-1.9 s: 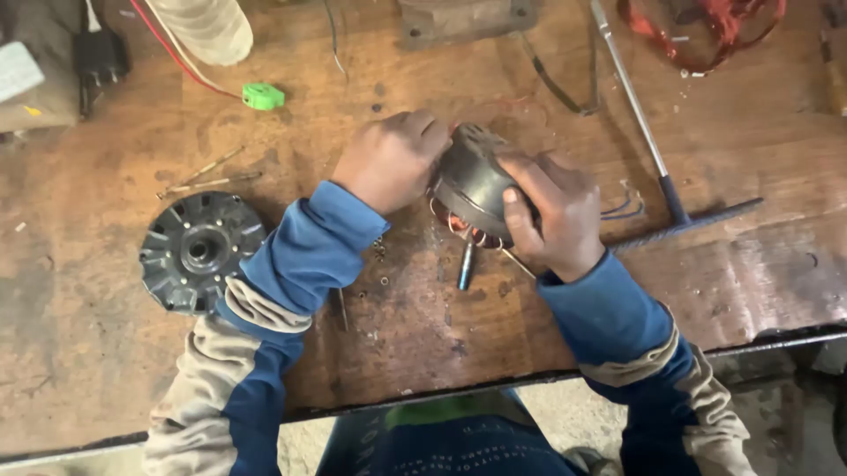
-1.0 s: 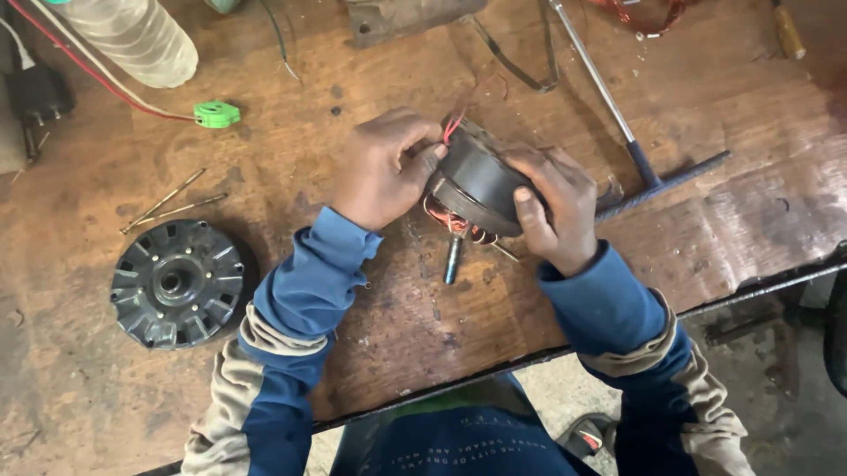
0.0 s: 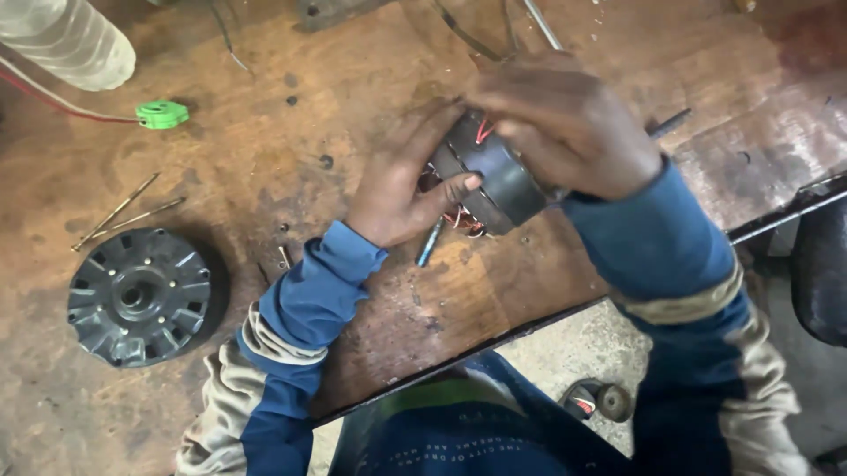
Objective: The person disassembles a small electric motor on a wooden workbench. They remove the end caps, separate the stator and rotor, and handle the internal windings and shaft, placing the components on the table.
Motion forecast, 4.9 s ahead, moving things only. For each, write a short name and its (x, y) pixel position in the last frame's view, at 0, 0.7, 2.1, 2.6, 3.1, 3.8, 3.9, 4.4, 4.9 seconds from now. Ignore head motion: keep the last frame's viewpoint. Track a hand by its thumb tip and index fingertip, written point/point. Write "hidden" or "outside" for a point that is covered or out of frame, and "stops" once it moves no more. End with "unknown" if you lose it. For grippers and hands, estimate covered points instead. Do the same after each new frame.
small electric motor with red and blue wires: (482, 172) (494, 177) (430, 171) (428, 168) (424, 171) stops
left hand: (481, 184)/(460, 103) (509, 208)/(487, 118) (404, 175)/(376, 108) (396, 173)/(380, 103) (389, 141)/(366, 100) (385, 140)/(360, 100) (387, 135)/(364, 108) (323, 145)/(352, 119) (392, 215)/(346, 119)
right hand: (520, 107)/(501, 74) (533, 179)/(547, 164) (566, 221)/(562, 209) (490, 204)/(490, 141) (485, 181)/(486, 132) (486, 180)/(482, 121) (487, 179)/(480, 119) (495, 193)/(494, 129) (493, 180)/(487, 133)

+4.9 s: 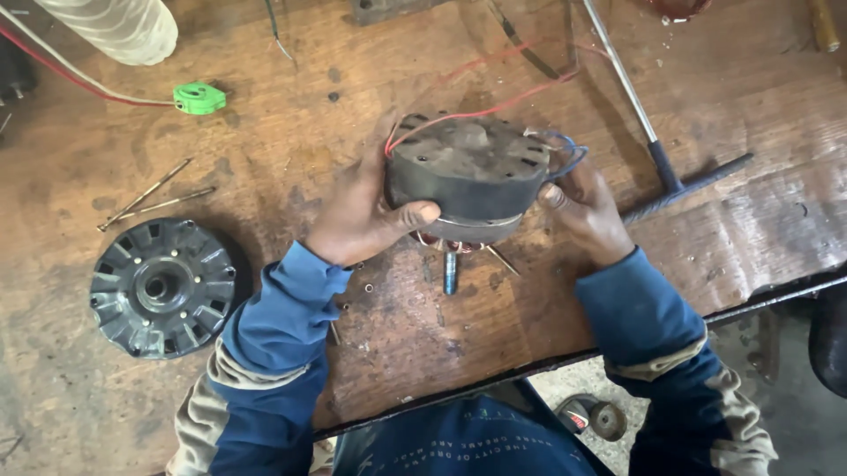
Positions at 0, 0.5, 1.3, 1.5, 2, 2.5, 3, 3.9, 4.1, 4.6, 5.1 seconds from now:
small electric motor with red and blue wires: (463, 177) (465, 177) (458, 150) (456, 129) (461, 111) (464, 110) (463, 173) (454, 172) (450, 173) (459, 169) (461, 165)
left hand: (434, 221)/(393, 113) (447, 198)/(400, 114) (426, 139)/(395, 92) (417, 107)/(396, 82) (409, 74)/(394, 87) (422, 74)/(398, 85) (524, 167)/(506, 74) (512, 182)/(506, 69) (510, 183)/(504, 71) (516, 183)/(518, 71) (515, 175)/(521, 62)
right hand: (538, 193)/(535, 140) (545, 180)/(528, 140) (554, 159)/(551, 119) (550, 147)/(554, 108) (542, 107)/(539, 83) (538, 107)/(547, 97) (541, 134)/(550, 126) (525, 161)/(517, 130) (527, 161)/(533, 171) (547, 164)/(541, 173) (518, 164)/(524, 123)

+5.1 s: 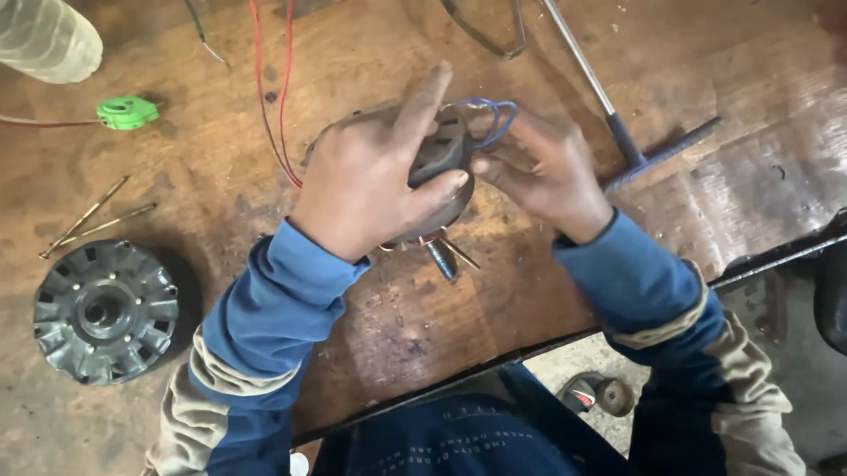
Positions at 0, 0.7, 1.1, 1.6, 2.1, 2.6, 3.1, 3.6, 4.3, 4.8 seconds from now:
left hand: (459, 180)/(443, 61) (455, 180)/(443, 73) (457, 181)/(447, 71) (462, 193)/(441, 87) (451, 212)/(431, 113) (448, 197)/(436, 139) (455, 194)/(435, 148) (470, 182)/(453, 129) (465, 196)/(451, 141) (466, 196)/(451, 140)
right hand: (465, 166)/(467, 121) (477, 148)/(494, 145) (484, 139)/(476, 144) (491, 138)/(495, 148) (478, 148)/(472, 164) (456, 160)/(472, 131) (479, 149)/(471, 135) (493, 130)/(492, 121) (482, 156)/(476, 140) (481, 154)/(482, 145)

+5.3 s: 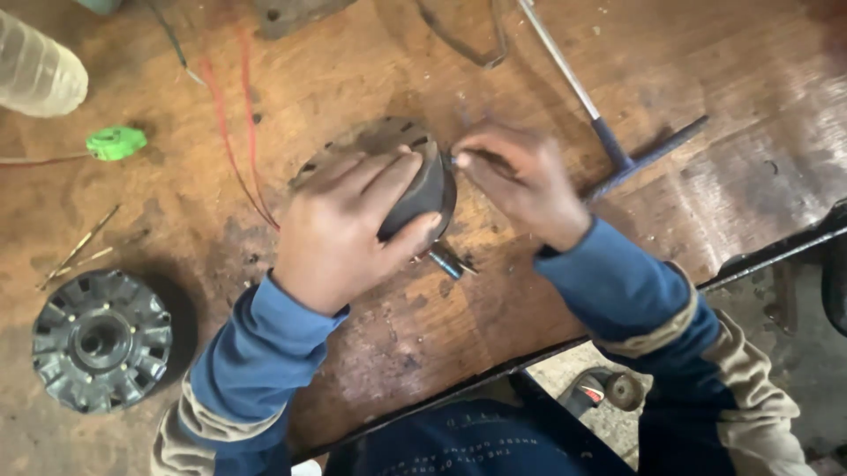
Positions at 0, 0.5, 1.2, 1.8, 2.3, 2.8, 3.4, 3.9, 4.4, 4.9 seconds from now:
small electric motor with red and blue wires: (379, 188) (333, 251) (323, 265) (322, 264) (333, 257) (336, 251) (336, 254) (318, 266) (335, 260) (329, 281)
left hand: (428, 217)/(412, 157) (371, 308)/(341, 265) (374, 317)/(334, 264) (380, 319)/(352, 268) (352, 305)/(349, 261) (391, 306)/(372, 260) (394, 310)/(375, 256) (379, 308)/(378, 266) (364, 255)/(366, 248) (318, 254)/(317, 238)
right hand: (469, 155)/(465, 150) (424, 226)/(383, 208) (408, 319)/(378, 287) (397, 320)/(376, 276) (381, 315)/(406, 284) (408, 260)/(413, 250) (429, 253)/(437, 241) (447, 231)/(439, 234) (450, 245)/(442, 235) (391, 251)/(377, 230)

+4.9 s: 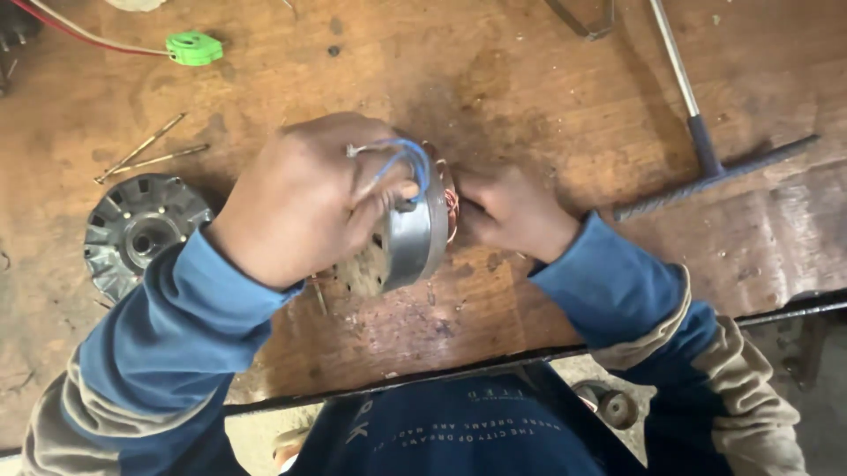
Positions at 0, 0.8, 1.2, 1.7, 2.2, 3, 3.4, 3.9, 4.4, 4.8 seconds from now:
small electric motor with red and blue wires: (389, 222) (408, 219) (413, 214) (404, 215) (402, 215) (408, 212) (410, 215) (406, 215) (399, 209) (395, 210)
left hand: (393, 188)/(397, 171) (440, 91)/(435, 69) (444, 88)/(444, 70) (423, 83)/(431, 63) (415, 72)/(435, 65) (390, 83)/(427, 72) (377, 92)/(431, 81) (368, 84)/(426, 113) (324, 66)/(406, 79) (333, 87)/(387, 79)
right hand: (449, 207)/(440, 184) (444, 198)/(456, 169) (461, 167)/(462, 159) (488, 163)/(499, 159) (463, 170)/(453, 158) (487, 143)/(487, 141) (446, 182)/(460, 147) (436, 166)/(457, 157) (433, 173)/(442, 133) (444, 171)/(434, 144)

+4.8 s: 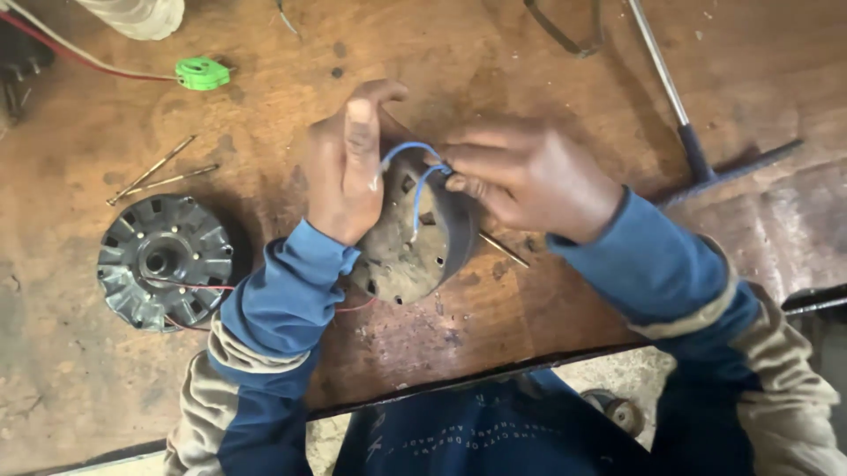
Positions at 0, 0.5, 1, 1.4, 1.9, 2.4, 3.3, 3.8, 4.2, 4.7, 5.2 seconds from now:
small electric motor with red and blue wires: (410, 222) (410, 225) (407, 223) (402, 212) (391, 213) (387, 216) (389, 215) (389, 216) (390, 219) (379, 222) (386, 225)
left hand: (357, 106)/(403, 97) (361, 114)/(407, 117) (362, 115)/(374, 89) (363, 165)/(355, 145) (347, 175)/(325, 146) (349, 188)/(334, 158) (335, 202)/(329, 169) (338, 208)/(336, 182) (339, 222)/(326, 200) (331, 223)/(331, 198) (331, 231)/(326, 211)
right hand: (457, 184)/(447, 158) (462, 178)/(466, 170) (475, 177)/(479, 152) (469, 246)/(481, 195) (470, 235)/(478, 191) (456, 249)/(466, 197) (454, 241)/(462, 176) (445, 246)/(454, 158) (464, 233)/(468, 141) (423, 234)/(418, 210) (474, 128)/(477, 127)

